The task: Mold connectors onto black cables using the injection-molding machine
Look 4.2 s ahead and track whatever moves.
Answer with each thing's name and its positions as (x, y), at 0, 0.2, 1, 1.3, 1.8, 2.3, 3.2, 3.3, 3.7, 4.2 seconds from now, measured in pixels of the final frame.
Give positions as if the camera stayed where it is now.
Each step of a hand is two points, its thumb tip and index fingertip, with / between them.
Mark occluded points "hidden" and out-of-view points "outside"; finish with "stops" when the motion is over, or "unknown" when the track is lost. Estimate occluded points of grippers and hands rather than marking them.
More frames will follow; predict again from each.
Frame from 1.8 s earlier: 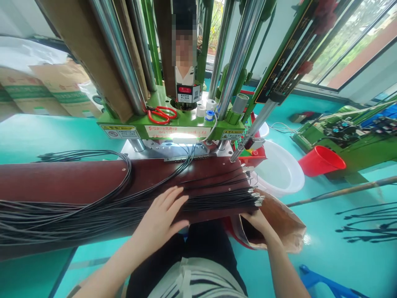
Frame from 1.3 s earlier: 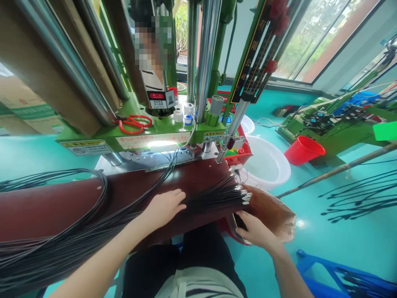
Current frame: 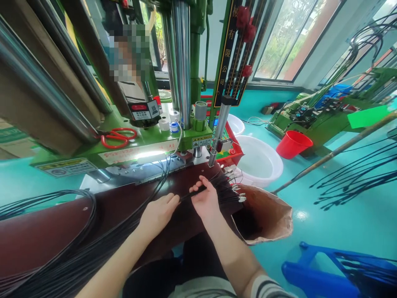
bunch of black cables with bare metal plugs: (189, 195) (189, 189) (178, 189) (202, 224) (192, 221) (198, 225) (223, 179) (225, 179) (220, 205) (183, 209)
left hand: (176, 202)/(173, 203) (178, 200)/(174, 202) (164, 204)/(164, 207) (177, 251)/(179, 252) (200, 220)/(201, 227) (205, 217)/(207, 226) (238, 179)/(236, 187) (236, 183)/(235, 191) (224, 188)/(228, 197) (188, 194)/(192, 200)
right hand: (204, 178)/(203, 175) (207, 174)/(203, 172) (202, 202)/(191, 187) (218, 174)/(209, 179) (190, 191)/(179, 183) (178, 194)/(167, 191) (246, 164)/(247, 166) (245, 162)/(244, 153) (213, 178)/(198, 178) (183, 177)/(173, 173)

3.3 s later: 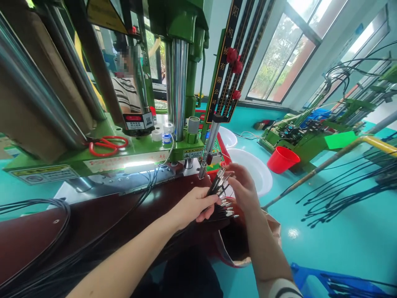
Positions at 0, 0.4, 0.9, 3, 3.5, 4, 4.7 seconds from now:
bunch of black cables with bare metal plugs: (211, 192) (205, 219) (166, 224) hidden (174, 241) (174, 242) (170, 241)
left hand: (221, 196)/(220, 205) (210, 202)/(214, 211) (174, 207)/(177, 213) unknown
right hand: (230, 176)/(230, 167) (199, 191)/(185, 191) (170, 189)/(160, 184) (197, 214)/(191, 207) (197, 214)/(190, 207) (195, 217)/(189, 208) (196, 219)/(190, 207)

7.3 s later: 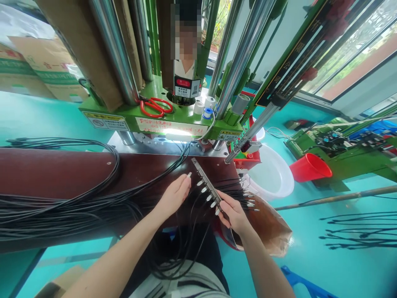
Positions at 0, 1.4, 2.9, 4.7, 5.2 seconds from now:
bunch of black cables with bare metal plugs: (191, 217) (190, 198) (187, 188) stops
bunch of black cables with molded connectors: (177, 164) (177, 164) (177, 164) (182, 148) (193, 169)
metal connector holder bar: (207, 181) (178, 168) (176, 163) stops
left hand: (191, 178)/(189, 187) (162, 189)/(163, 188) (163, 160)/(165, 164) (184, 133)/(189, 133) (199, 158)/(203, 161)
right hand: (220, 201)/(213, 190) (201, 169)/(194, 167) unknown

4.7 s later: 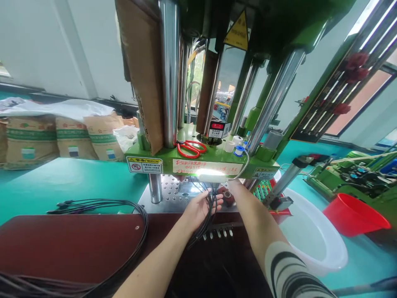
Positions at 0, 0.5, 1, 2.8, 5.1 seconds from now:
bunch of black cables with bare metal plugs: (218, 252) (218, 252) (218, 252) (218, 252) (210, 210)
bunch of black cables with molded connectors: (209, 209) (225, 236) (220, 290) (138, 230) (140, 210)
metal connector holder bar: (217, 227) (217, 227) (217, 227) (209, 233) (204, 182)
metal connector holder bar: hidden (204, 191) (207, 203) (208, 214) (208, 214)
left hand: (211, 192)/(215, 191) (231, 223)/(236, 227) outside (136, 213)/(138, 210) unknown

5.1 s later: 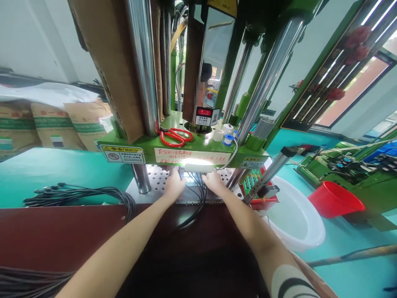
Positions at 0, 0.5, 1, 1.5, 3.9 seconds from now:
right hand: (205, 176)/(206, 178) (205, 174)/(204, 175) (201, 175)/(200, 174) (199, 170)/(197, 170) (195, 174)/(195, 175)

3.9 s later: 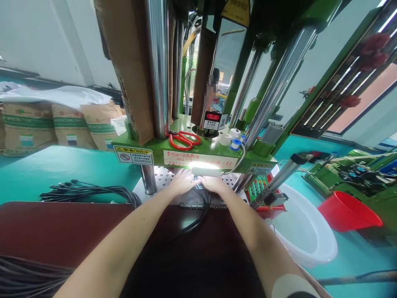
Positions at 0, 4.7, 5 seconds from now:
bunch of black cables with bare metal plugs: (205, 201) (199, 221) (199, 221)
left hand: (199, 180)/(196, 175) outside (208, 274)/(208, 242)
right hand: (201, 177)/(200, 178) (262, 296)/(260, 280) outside/(262, 281)

